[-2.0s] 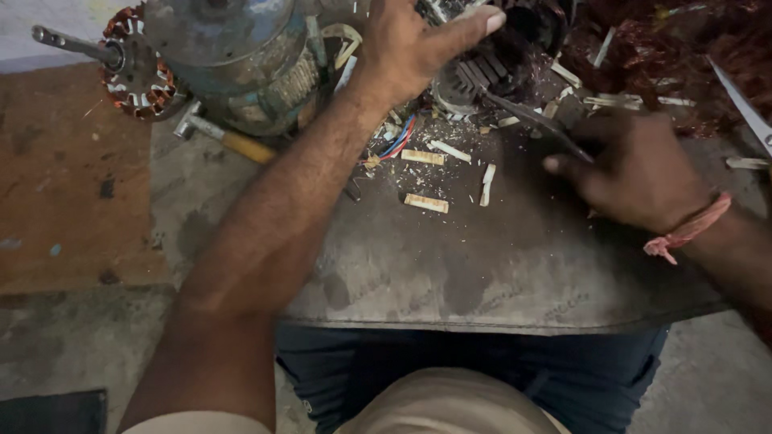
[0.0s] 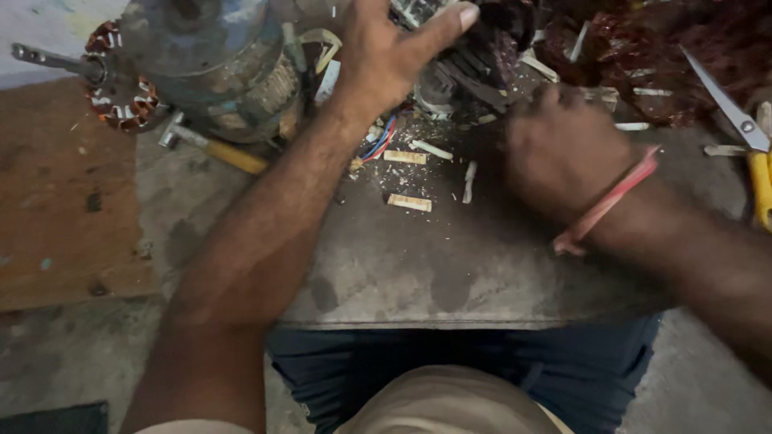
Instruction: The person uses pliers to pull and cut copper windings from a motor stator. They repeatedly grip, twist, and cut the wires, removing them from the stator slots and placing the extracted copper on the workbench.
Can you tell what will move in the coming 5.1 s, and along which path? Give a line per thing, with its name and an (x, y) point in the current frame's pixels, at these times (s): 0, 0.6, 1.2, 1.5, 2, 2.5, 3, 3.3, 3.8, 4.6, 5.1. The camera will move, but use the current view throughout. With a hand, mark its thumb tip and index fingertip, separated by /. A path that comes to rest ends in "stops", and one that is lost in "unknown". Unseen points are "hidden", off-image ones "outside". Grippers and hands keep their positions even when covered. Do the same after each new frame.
motor stator in ribbed metal housing: (470, 46) (476, 43) (482, 39) (486, 43) (480, 44) (483, 40) (487, 35) (483, 41) (477, 36) (491, 38) (491, 37)
blue-handled long-nose pliers: (492, 99) (518, 93) (521, 108) (517, 95) (526, 118) (504, 97) (510, 109) (513, 116) (507, 110) (519, 110) (512, 124)
right hand: (523, 156)/(543, 129) (530, 128)/(539, 114) (521, 94)/(531, 133) (526, 127)/(543, 136) (519, 109)/(540, 134) (512, 129)/(528, 123) (531, 161)/(551, 144) (514, 105)/(523, 131) (514, 104)/(510, 132) (510, 114)/(508, 116) (532, 111)/(517, 135)

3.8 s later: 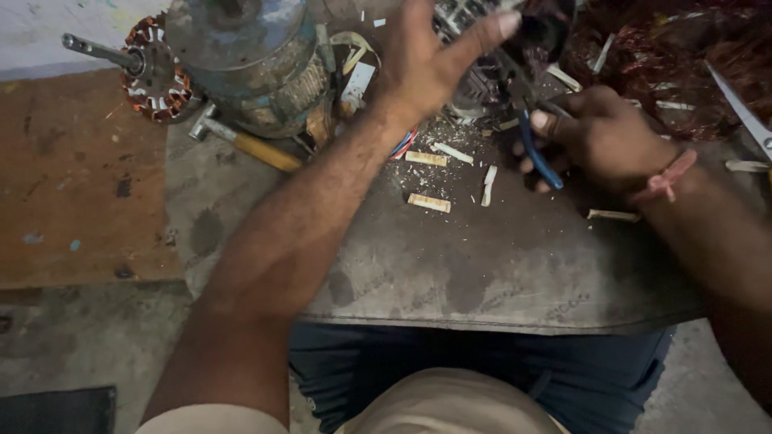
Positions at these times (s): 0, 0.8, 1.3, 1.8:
blue-handled long-nose pliers: (528, 118) (540, 119) (533, 132) (663, 137)
left hand: (497, 33)/outside (505, 55)/outside (510, 57)/outside unknown
right hand: (536, 112)/(529, 141) (531, 122)/(528, 125) (554, 120)/(537, 143) (648, 141)/(642, 148)

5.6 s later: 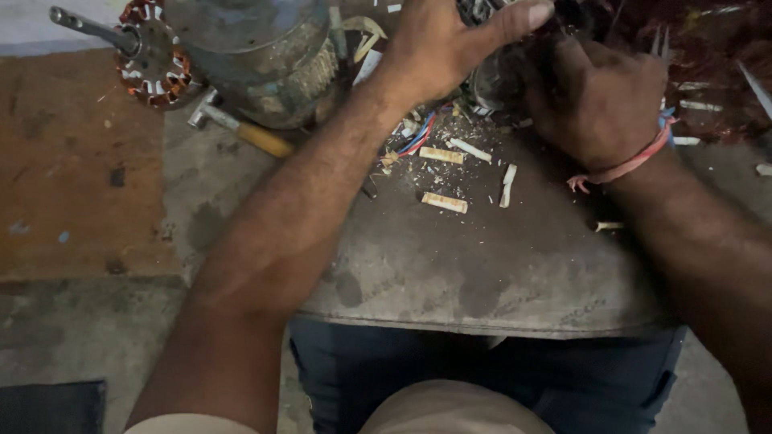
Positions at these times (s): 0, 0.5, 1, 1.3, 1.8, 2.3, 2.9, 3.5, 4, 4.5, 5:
motor stator in ribbed metal housing: hidden hidden (529, 29) (539, 18) (541, 12) (531, 3) (540, 12) (541, 11) (542, 7) (540, 13) (539, 5)
blue-handled long-nose pliers: (662, 84) (662, 84) (662, 84) (662, 84) (662, 84) (645, 86) (614, 129) (582, 118) (574, 118) (566, 104) (554, 92)
dark bunch of copper winding wire: (549, 51) (568, 38) (576, 29) (593, 16) outside hidden hidden hidden hidden hidden hidden
right hand: (530, 80)/(557, 70) (540, 78)/outside (539, 65)/outside (548, 53)/outside outside (600, 152)/(649, 124) (627, 185)/(640, 151) (590, 165)/(612, 151) (578, 150)/(586, 141) (573, 93)/(587, 140) (573, 137)/(591, 127)

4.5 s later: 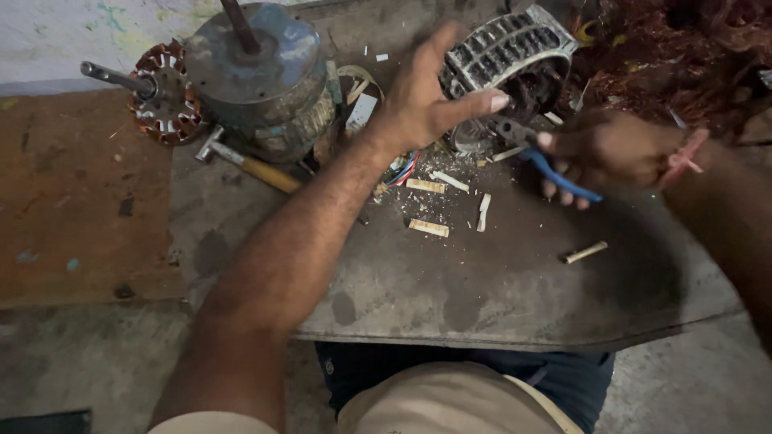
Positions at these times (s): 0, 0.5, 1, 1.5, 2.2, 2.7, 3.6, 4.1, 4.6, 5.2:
blue-handled long-nose pliers: (531, 147) (520, 136) (522, 140) (508, 136) (512, 142) (519, 139) (490, 128) (499, 137) (568, 221) (545, 178)
left hand: (500, 105)/(473, 41) (500, 93)/(480, 30) (497, 104)/(471, 42) (495, 97)/(478, 38) (496, 95)/(479, 45) (502, 95)/(478, 40) (492, 74)/(471, 17) (501, 101)/(482, 38) (498, 93)/(470, 26) (503, 99)/(477, 28)
right hand: (536, 139)/(549, 175) (537, 173)/(551, 164) (531, 133)/(536, 162) (514, 179)/(523, 172) (530, 144)/(528, 168) (529, 158)/(541, 170) (514, 120)/(490, 125) (525, 111)/(502, 119) (590, 226)/(574, 229) (555, 195)/(541, 205)

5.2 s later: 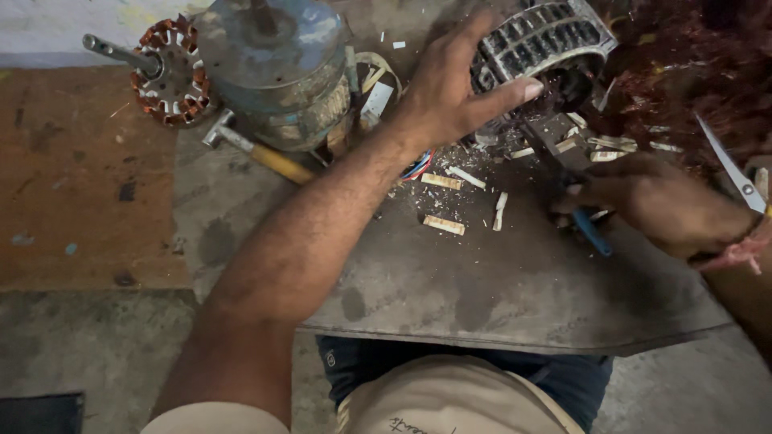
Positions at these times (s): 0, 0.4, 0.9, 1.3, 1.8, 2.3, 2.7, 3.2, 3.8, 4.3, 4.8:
blue-handled long-nose pliers: (563, 178) (553, 161) (530, 144) (546, 143) (532, 137) (539, 139) (528, 128) (542, 134) (531, 134) stops
left hand: (528, 94)/(502, 17) (526, 79)/(508, 4) (528, 91)/(506, 14) (522, 93)/(498, 11) (530, 83)/(485, 0) (516, 106)/(504, 4) (532, 83)/(507, 8) (513, 110)/(498, 7) (525, 91)/(497, 15) (514, 109)/(506, 33) (527, 94)/(485, 4)
right hand: (572, 196)/(555, 205) (565, 201)/(560, 194) (541, 178)/(562, 189) (573, 139)/(561, 177) (550, 182)/(561, 148) (562, 137)/(564, 177) (551, 181)/(560, 170) (550, 142)/(555, 168) (540, 172)/(550, 147) (555, 127)/(545, 163) (538, 154)/(545, 146)

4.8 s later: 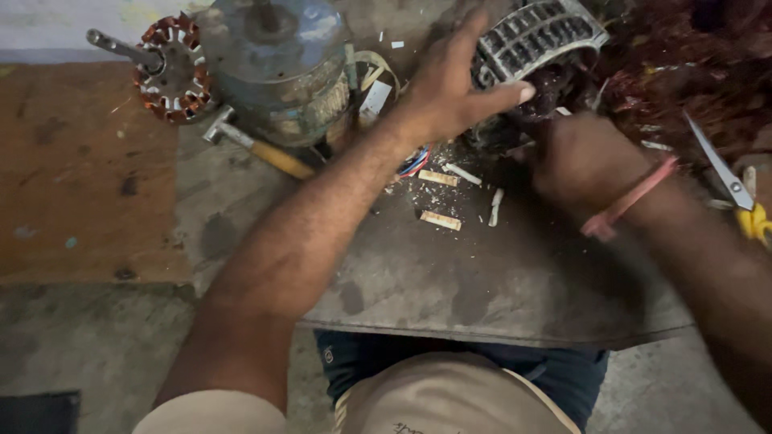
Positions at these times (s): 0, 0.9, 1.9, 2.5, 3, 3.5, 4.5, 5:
blue-handled long-nose pliers: (531, 133) (533, 132) (512, 149) (578, 195) (574, 173) (569, 168) (569, 152) (580, 139)
left hand: (523, 93)/(482, 6) (520, 99)/(495, 10) (517, 89)/(500, 7) (518, 97)/(502, 9) (513, 101)/(505, 9) (510, 107)/(511, 34) (512, 105)/(511, 42) (513, 108)/(512, 50)
right hand: (534, 152)/(540, 144) (528, 142)/(531, 149) (501, 133)/(495, 143) (588, 217)/(582, 209) (584, 204)/(587, 196) (577, 195)/(587, 199) (591, 168)/(583, 161) (562, 158)/(565, 144)

